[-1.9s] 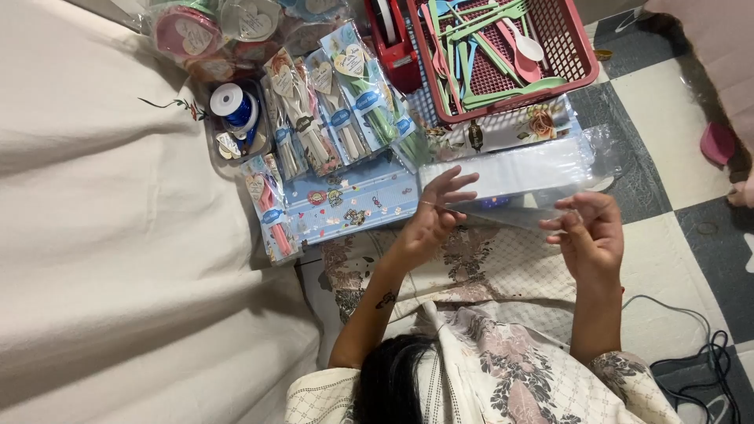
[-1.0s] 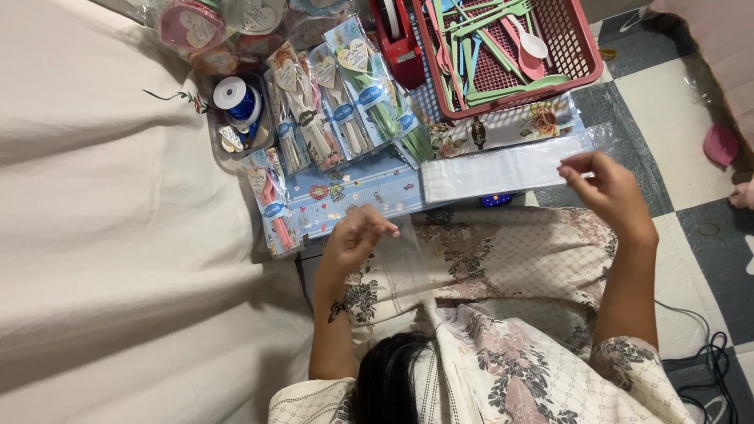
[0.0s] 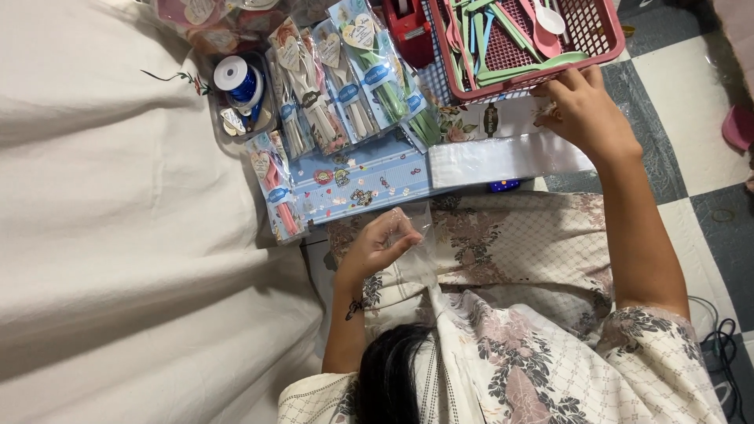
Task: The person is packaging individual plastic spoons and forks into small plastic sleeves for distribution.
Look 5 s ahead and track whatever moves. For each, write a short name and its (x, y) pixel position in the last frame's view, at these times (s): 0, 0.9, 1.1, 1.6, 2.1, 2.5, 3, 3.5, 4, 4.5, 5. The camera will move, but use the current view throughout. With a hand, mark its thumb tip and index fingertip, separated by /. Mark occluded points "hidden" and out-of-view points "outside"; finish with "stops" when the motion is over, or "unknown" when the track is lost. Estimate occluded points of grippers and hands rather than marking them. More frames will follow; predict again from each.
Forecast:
clear plastic sleeve: (412, 247) (447, 238) (453, 235) (447, 240) (453, 237) (454, 235) (459, 236) (459, 236) (465, 226) (476, 232) (471, 243)
rose-printed backing card: (504, 119) (554, 204) (551, 206) (549, 197) (551, 194) (541, 203) (519, 209) (497, 223) (471, 225) (480, 232) (474, 243)
left hand: (417, 241)/(410, 243) (458, 237)/(438, 234) (458, 238)/(448, 234) (451, 233)/(448, 222) (459, 236)/(452, 226) (450, 233)/(458, 220) (465, 241)/(468, 222) (451, 242)/(464, 229) (470, 230)/(468, 225) (464, 227)/(462, 232) (469, 235)/(469, 232)
right hand: (543, 121)/(543, 89) (641, 179)/(643, 165) (634, 187)/(622, 171) (618, 180)/(600, 172) (621, 166)/(602, 156) (613, 172)/(600, 166) (579, 182)/(554, 171) (542, 205)/(518, 189) (491, 225)/(474, 213) (493, 239)/(496, 227) (471, 255)/(467, 249)

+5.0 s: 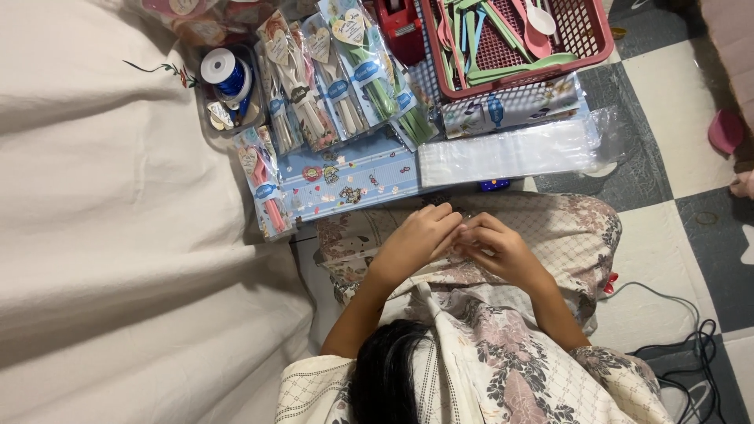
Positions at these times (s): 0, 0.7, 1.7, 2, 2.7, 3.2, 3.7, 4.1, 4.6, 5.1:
clear plastic sleeve: (462, 236) (401, 226) (365, 216) (356, 211) (359, 206) (361, 207) (356, 200) (356, 164) (394, 165) (406, 184)
rose-printed backing card: (462, 236) (387, 226) (351, 217) (341, 211) (345, 207) (347, 208) (341, 201) (340, 166) (378, 165) (394, 186)
white plastic spoon: (534, 12) (534, 12) (520, 4) outside (538, 28) (520, 74) (535, 46) (553, 147) (484, 165) (444, 187)
left hand: (459, 227)/(460, 224) (423, 237)/(427, 199) (374, 216)/(383, 217) (372, 209)/(372, 183) (371, 204)/(371, 181) (372, 204)/(374, 181) (364, 198)/(365, 173) (369, 162)/(367, 135) (422, 175)/(426, 132) (441, 185)/(454, 155)
right hand: (462, 248)/(458, 241) (473, 243)/(472, 240) (538, 23)/(553, 12) (563, 15)/(579, 1) (606, 1)/outside (541, 58)/(541, 62) (582, 25)/(581, 7) (618, 143)/(627, 132) (543, 165)/(568, 163) (507, 188)/(502, 168)

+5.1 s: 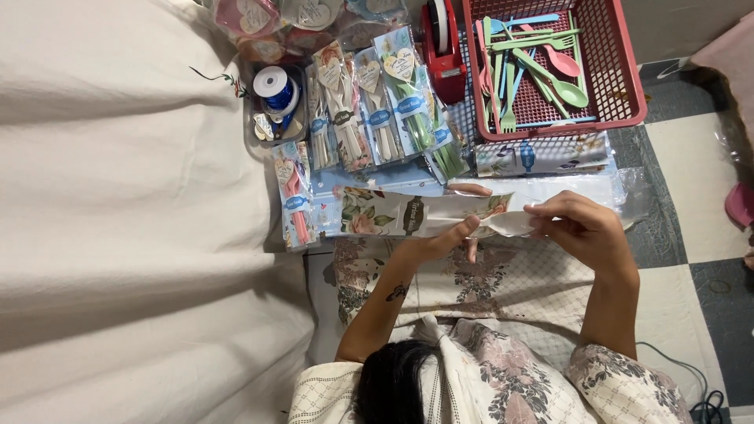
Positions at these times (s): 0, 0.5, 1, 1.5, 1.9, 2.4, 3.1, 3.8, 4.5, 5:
clear plastic sleeve: (438, 214) (434, 214) (451, 220) (463, 218) (467, 213) (467, 223) (428, 214) (407, 220) (431, 197) (438, 189)
rose-printed backing card: (426, 214) (425, 211) (444, 220) (451, 217) (458, 213) (455, 222) (414, 214) (393, 219) (416, 196) (424, 189)
white plastic spoon: (477, 221) (463, 221) (472, 223) (470, 222) (470, 218) (458, 231) (402, 217) (381, 221) (404, 201) (412, 194)
white plastic fork: hidden hidden hidden hidden hidden hidden (549, 112) (536, 120) (583, 100) (640, 205)
left hand: (473, 219)/(487, 192) (468, 218)/(474, 194) (429, 249)/(427, 193) (441, 247)/(440, 196) (438, 231)/(441, 217) (419, 212)/(431, 214) (376, 213)/(396, 211) (357, 217)/(374, 219) (377, 197)/(394, 193) (385, 187)/(396, 168)
right hand: (535, 229)/(532, 210) (514, 220)/(505, 204) (528, 216)/(524, 200) (525, 217)/(532, 195) (520, 224)/(529, 186) (520, 243)/(527, 202) (559, 191)/(559, 184) (548, 121)/(542, 106) (629, 86)/(638, 75) (700, 217)/(715, 201)

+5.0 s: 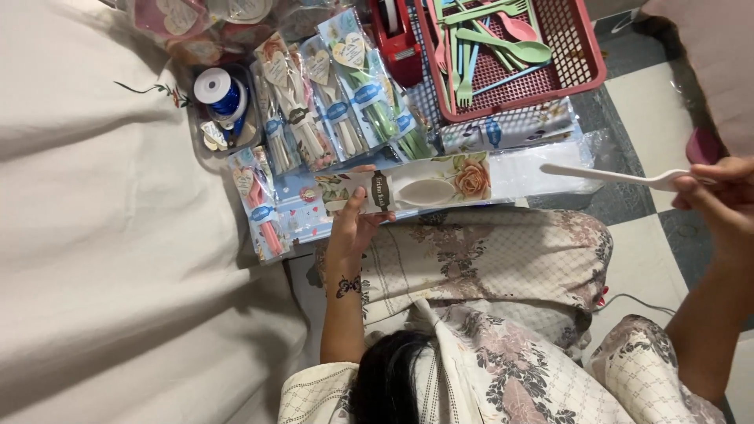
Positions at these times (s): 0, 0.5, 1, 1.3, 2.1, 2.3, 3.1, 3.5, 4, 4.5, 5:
clear plastic sleeve: (419, 185) (486, 190) (480, 199) (467, 200) (459, 215) (449, 215) (401, 208) stops
rose-printed backing card: (405, 186) (476, 190) (473, 199) (457, 199) (453, 214) (435, 213) (388, 206) stops
white plastic spoon: (394, 193) (458, 196) (457, 204) (442, 205) (445, 214) (426, 215) (374, 206) stops
white plastic fork: (624, 178) (538, 191) (503, 204) (488, 206) (455, 218) (433, 219) (382, 210) (379, 215) stops
left hand: (364, 189)/(373, 167) (440, 202)/(450, 174) (440, 203)/(455, 181) (429, 202)/(443, 182) (430, 203)/(451, 192) (393, 198)/(407, 200) (351, 195)/(371, 191) stops
right hand: (684, 184)/(698, 166) (593, 195)/(605, 186) (567, 196)/(569, 189) (558, 209)/(543, 189) (491, 231)/(490, 202) (512, 219)/(506, 216) (506, 86)/(495, 86) (561, 23)/(556, 13) (547, 28)/(563, 19) (561, 51)/(545, 38) (542, 61)/(553, 59)

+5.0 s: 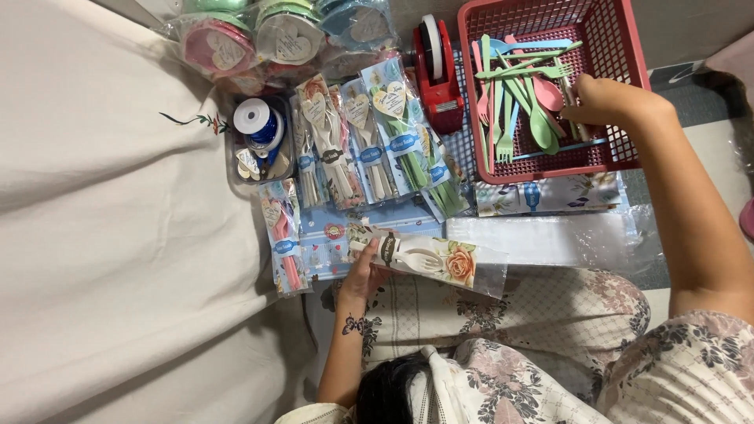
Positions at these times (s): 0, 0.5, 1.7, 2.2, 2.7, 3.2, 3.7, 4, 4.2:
clear plastic sleeve: (425, 257) (426, 256) (432, 251) (427, 238) (440, 235) (450, 251) (493, 270) (518, 280) (539, 283)
rose-printed backing card: (411, 254) (412, 254) (418, 249) (413, 237) (423, 232) (434, 247) (477, 266) (505, 277) (527, 282)
white plastic spoon: (397, 254) (398, 252) (404, 249) (401, 238) (406, 235) (415, 250) (463, 269) (486, 280) (512, 285)
white plastic fork: (405, 259) (406, 257) (412, 253) (409, 242) (415, 240) (426, 255) (475, 274) (500, 287) (525, 293)
pair of white chopsticks: (573, 108) (501, 94) (516, 96) (528, 306) (597, 327) (572, 315) (574, 284) (549, 281) (569, 289)
left hand: (376, 241)/(397, 237) (370, 238)/(395, 243) (380, 236)/(403, 236) (378, 230)/(398, 225) (377, 225)/(402, 214) (387, 239)/(403, 223) (435, 256)/(445, 258) (461, 272)/(473, 265) (487, 286)/(490, 276)
right hand: (576, 115)/(588, 112) (511, 117)/(508, 111) (509, 109)/(515, 94) (531, 297)/(524, 296) (595, 340)/(574, 336) (592, 335)/(559, 340) (607, 313)/(617, 298) (613, 302)/(619, 289) (678, 285)/(660, 262)

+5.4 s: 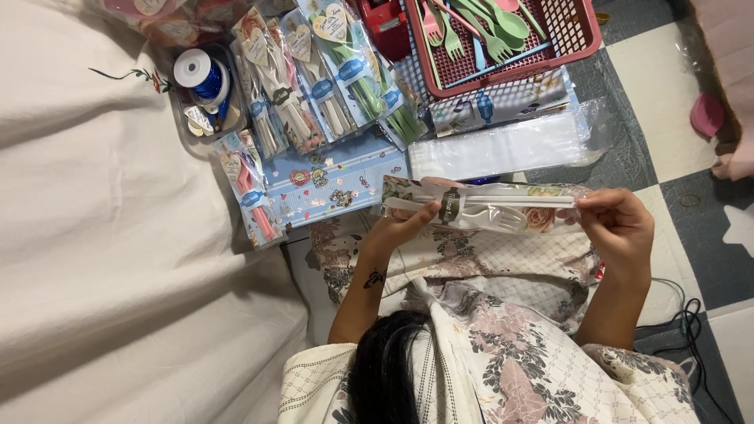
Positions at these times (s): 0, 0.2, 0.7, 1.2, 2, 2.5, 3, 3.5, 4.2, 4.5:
clear plastic sleeve: (485, 206) (489, 207) (470, 212) (467, 213) (471, 209) (455, 213) (399, 233) (289, 293) (280, 296) (282, 298)
rose-printed backing card: (472, 205) (476, 206) (456, 208) (455, 211) (458, 207) (442, 210) (386, 234) (275, 296) (268, 301) (271, 302)
white plastic spoon: (457, 212) (462, 213) (442, 211) (444, 215) (447, 211) (432, 214) (375, 239) (263, 303) (255, 310) (258, 311)
white plastic fork: (470, 217) (475, 218) (452, 215) (453, 219) (457, 216) (442, 218) (383, 240) (273, 303) (265, 310) (267, 311)
pair of white chopsticks: (501, 201) (502, 202) (470, 200) (461, 203) (459, 201) (441, 203) (380, 226) (267, 290) (258, 295) (260, 296)
left hand: (433, 210)/(445, 205) (438, 212)/(450, 203) (417, 196)/(427, 210) (422, 201)/(425, 205) (383, 184)/(413, 164) (416, 190)/(449, 179) (358, 224)/(375, 205) (237, 293)/(253, 271) (232, 301)/(249, 279) (236, 302)/(251, 280)
right hand: (578, 215)/(587, 206) (573, 212)/(585, 206) (545, 224)/(548, 200) (534, 220)/(534, 207) (536, 215)/(539, 204) (512, 216)/(511, 210) (500, 223)/(495, 223) (276, 126)/(272, 127) (253, 113)/(244, 106) (208, 105)/(184, 101)

